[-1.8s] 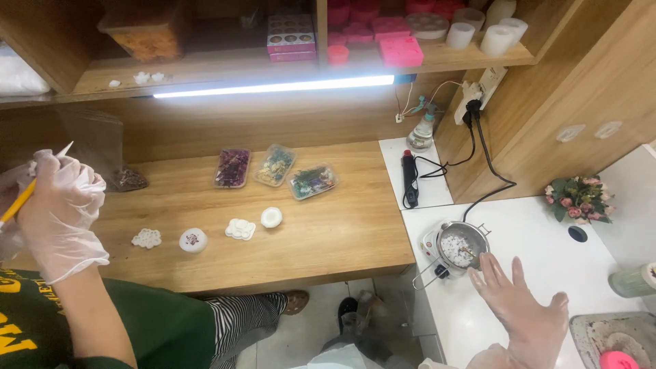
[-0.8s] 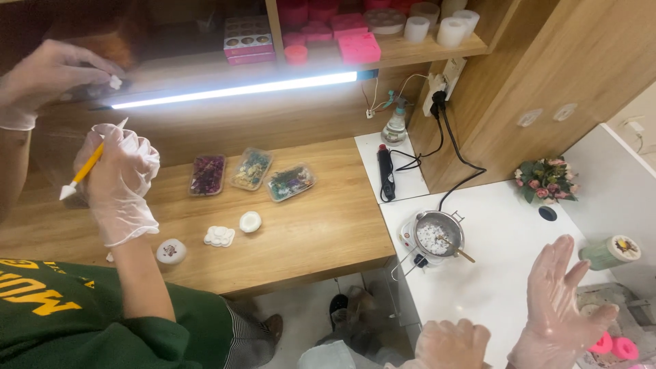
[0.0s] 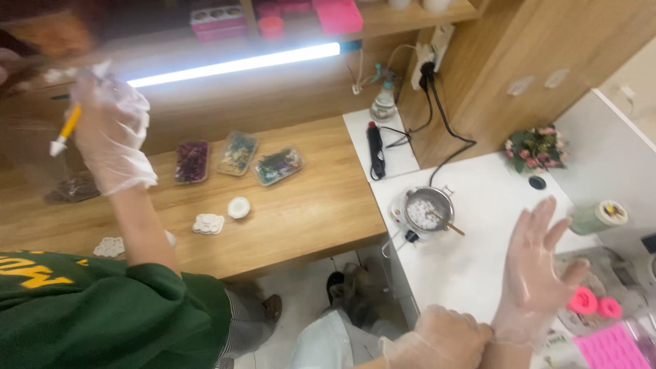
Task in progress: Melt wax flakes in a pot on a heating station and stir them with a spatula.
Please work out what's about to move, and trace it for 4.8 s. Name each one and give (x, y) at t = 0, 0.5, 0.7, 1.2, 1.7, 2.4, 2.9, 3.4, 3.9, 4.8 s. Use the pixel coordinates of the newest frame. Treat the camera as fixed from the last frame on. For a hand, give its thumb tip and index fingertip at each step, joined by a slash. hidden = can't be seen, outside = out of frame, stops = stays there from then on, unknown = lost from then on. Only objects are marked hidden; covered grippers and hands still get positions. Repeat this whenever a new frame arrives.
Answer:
left hand: (279, 227)/(283, 221) (455, 321)/(448, 317) (456, 322)/(451, 318) (465, 284)/(458, 232) (567, 298)/(566, 227) (598, 319)/(583, 232) (585, 313)/(574, 239) (591, 308)/(568, 242) (575, 303)/(558, 249) (565, 353)/(583, 290)
right hand: (592, 263)/(567, 221) (607, 242)/(589, 187) (614, 247)/(582, 184) outside/(613, 189) outside/(636, 208) outside outside outside/(645, 229) (652, 304)/(624, 216) outside/(577, 308)

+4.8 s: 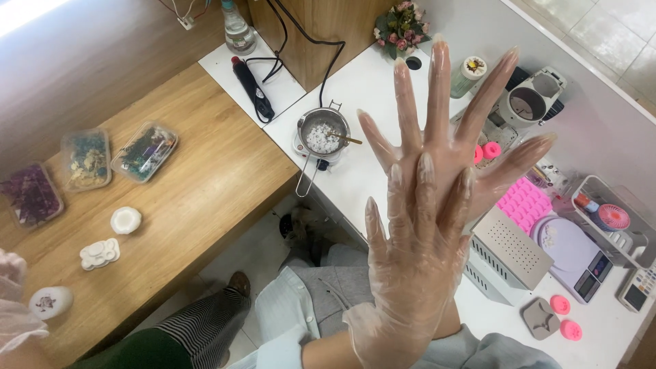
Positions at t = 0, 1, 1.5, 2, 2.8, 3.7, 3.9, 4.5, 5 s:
small wooden-handled stirring spatula: (345, 137) (345, 137) (345, 137) (345, 137) (345, 137) (345, 137) (345, 137) (312, 104) (315, 125)
left hand: (472, 234)/(467, 176) (468, 237)/(475, 176) (469, 218)/(481, 156) (453, 220)/(453, 139) (442, 224)/(419, 129) (311, 177)/(276, 153) (303, 180)/(274, 163) (311, 171)/(300, 150) (311, 171)/(298, 150)
right hand: (486, 259)/(464, 197) (483, 236)/(475, 176) (534, 165)/(502, 78) (529, 149)/(451, 70) (452, 137)/(376, 104) (377, 128)/(393, 120) (350, 144)/(369, 135) (326, 107)/(325, 109) (325, 127)/(326, 133)

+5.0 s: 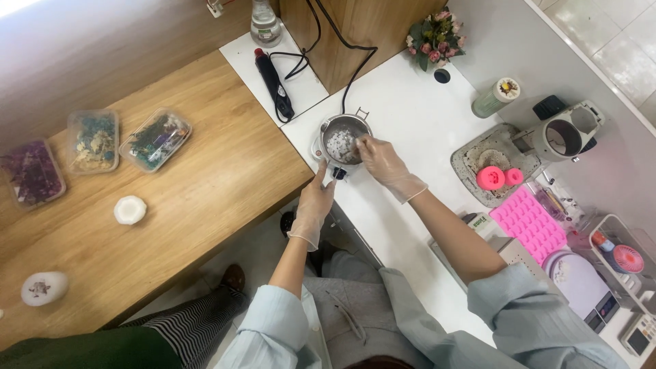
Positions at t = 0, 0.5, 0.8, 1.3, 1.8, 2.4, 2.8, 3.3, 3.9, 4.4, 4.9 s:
small wooden-handled stirring spatula: (358, 146) (354, 146) (357, 137) (352, 135) (351, 140) (370, 145) (380, 148) (365, 151) (362, 146) (349, 141) (362, 134)
left hand: (335, 183)/(323, 159) (335, 182)/(323, 159) (335, 184)/(323, 160) (334, 184)/(324, 161) (335, 185)/(324, 161) (321, 169)/(318, 165) (335, 180)/(323, 166) stops
right hand: (358, 141)/(356, 146) (359, 142)/(359, 142) (358, 130)/(357, 131) (356, 130)/(353, 136) (354, 129)/(352, 134) (375, 124)/(369, 136) (388, 128)/(381, 143) (364, 142)/(365, 151) (361, 129)/(361, 148) (348, 129)/(352, 138) (364, 115)/(364, 130)

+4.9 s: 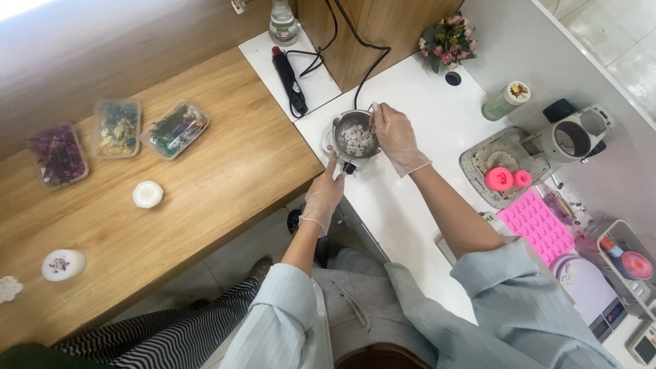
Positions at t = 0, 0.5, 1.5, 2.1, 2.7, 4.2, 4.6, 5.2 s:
left hand: (343, 175)/(333, 152) (343, 175)/(333, 152) (343, 177)/(332, 154) (345, 177)/(333, 154) (344, 176)/(332, 152) (355, 159)/(349, 154) (351, 179)/(336, 155) (350, 181)/(337, 157)

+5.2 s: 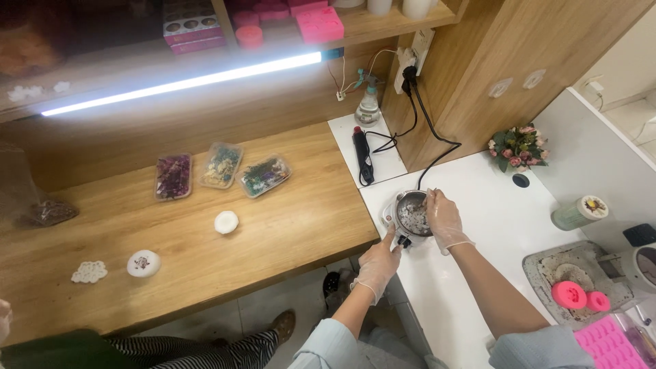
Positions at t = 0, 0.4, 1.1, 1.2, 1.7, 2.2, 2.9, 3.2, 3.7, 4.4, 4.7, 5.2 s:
small wooden-handled stirring spatula: (425, 204) (424, 203) (425, 203) (426, 203) (421, 204) (421, 204) (414, 204) (430, 191) (429, 207) (421, 208) (421, 205) (426, 201)
right hand: (430, 191)/(428, 203) (428, 190)/(428, 201) (432, 190)/(429, 204) (434, 191)/(430, 205) (426, 192)/(427, 202) (427, 192)/(427, 201) (419, 190)/(422, 197) (431, 176)/(433, 186) (434, 195)/(431, 208) (424, 197)/(422, 203) (419, 198)/(419, 205) (424, 195)/(424, 207)

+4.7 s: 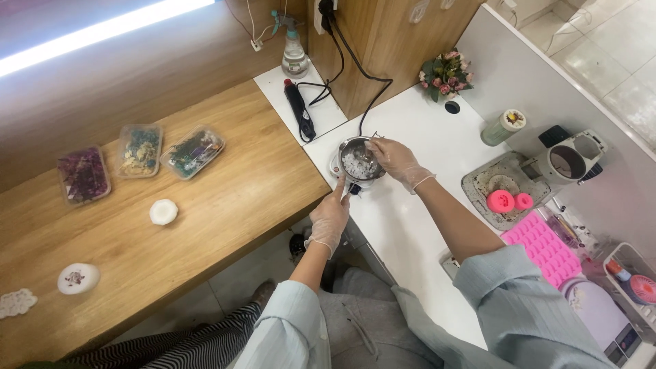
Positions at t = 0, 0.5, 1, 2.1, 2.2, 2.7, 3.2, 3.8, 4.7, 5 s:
small wooden-handled stirring spatula: (369, 152) (374, 147) (362, 152) (361, 153) (359, 154) (376, 150) (380, 156) (377, 154) (362, 163) (356, 161)
left hand: (348, 199)/(342, 172) (347, 200)/(340, 175) (347, 200)/(340, 175) (295, 171)/(287, 167) (333, 179)/(324, 169) (346, 195)/(339, 175) stops
right hand: (366, 145)/(368, 153) (370, 141)/(373, 153) (361, 146)/(359, 152) (363, 137)/(360, 159) (360, 141)/(359, 162) (377, 140)/(375, 145) (381, 143)/(382, 146) (377, 143)/(380, 151) (364, 151)/(363, 159) (359, 156)/(358, 157)

